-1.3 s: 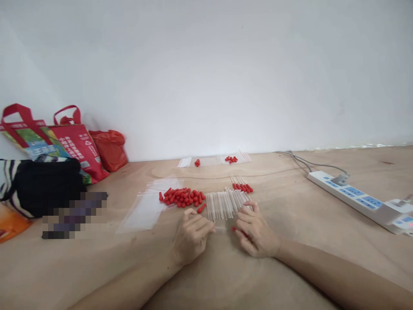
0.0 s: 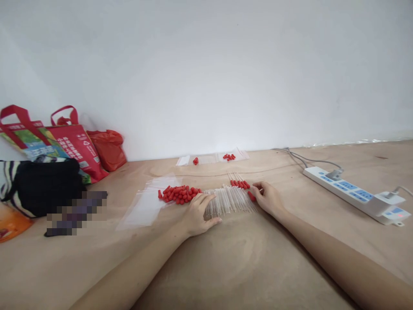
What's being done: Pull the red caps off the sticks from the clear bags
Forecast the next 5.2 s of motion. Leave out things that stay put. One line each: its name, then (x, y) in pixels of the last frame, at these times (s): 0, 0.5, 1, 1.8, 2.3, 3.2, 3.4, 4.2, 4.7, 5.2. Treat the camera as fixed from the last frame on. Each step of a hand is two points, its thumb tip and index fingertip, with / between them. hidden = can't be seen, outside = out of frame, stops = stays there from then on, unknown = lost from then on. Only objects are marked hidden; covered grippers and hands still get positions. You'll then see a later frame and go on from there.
clear stick: hidden (240, 178) (230, 184) (217, 219) (217, 222) (206, 192) (206, 192) hidden hidden hidden
red cap: (248, 185) (246, 185) (239, 187) (225, 218) (225, 220) (251, 196) (251, 196) (253, 193) stops
clear stick: hidden hidden hidden hidden hidden (240, 179) (240, 179) (240, 179) (241, 175) (214, 214)
red cap: hidden hidden hidden (245, 186) (245, 186) (245, 186) (245, 186) (245, 186) (246, 180) (222, 215)
left hand: (220, 219)/(217, 198) (216, 212)/(212, 196) (212, 204)/(212, 191) (213, 216)/(214, 219) (212, 220)/(211, 224) (199, 200)/(203, 200) (202, 199)/(208, 198) (211, 213)/(208, 198) (208, 210)/(207, 196) (214, 213)/(216, 214)
right hand: (253, 189)/(251, 189) (246, 184)/(250, 190) (244, 188)/(244, 190) (229, 220)/(228, 219) (231, 224)/(231, 226) (252, 189)/(253, 190) (252, 191)/(251, 193) (249, 184)/(251, 187) (248, 180)/(248, 185) (229, 216)/(227, 215)

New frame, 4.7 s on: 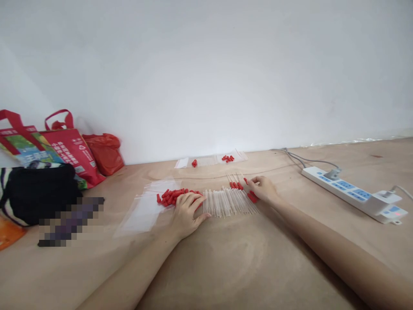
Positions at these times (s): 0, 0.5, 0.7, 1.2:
clear stick: (241, 177) (215, 218) (217, 219) (217, 228)
red cap: (247, 182) (223, 218) (226, 219) (227, 227)
left hand: (209, 214)/(207, 199) (215, 217)/(217, 217) (217, 217)/(217, 218) (208, 224)/(206, 229)
right hand: (248, 182)/(249, 187) (230, 220)/(228, 218) (226, 222)/(224, 216) (235, 225)/(234, 227)

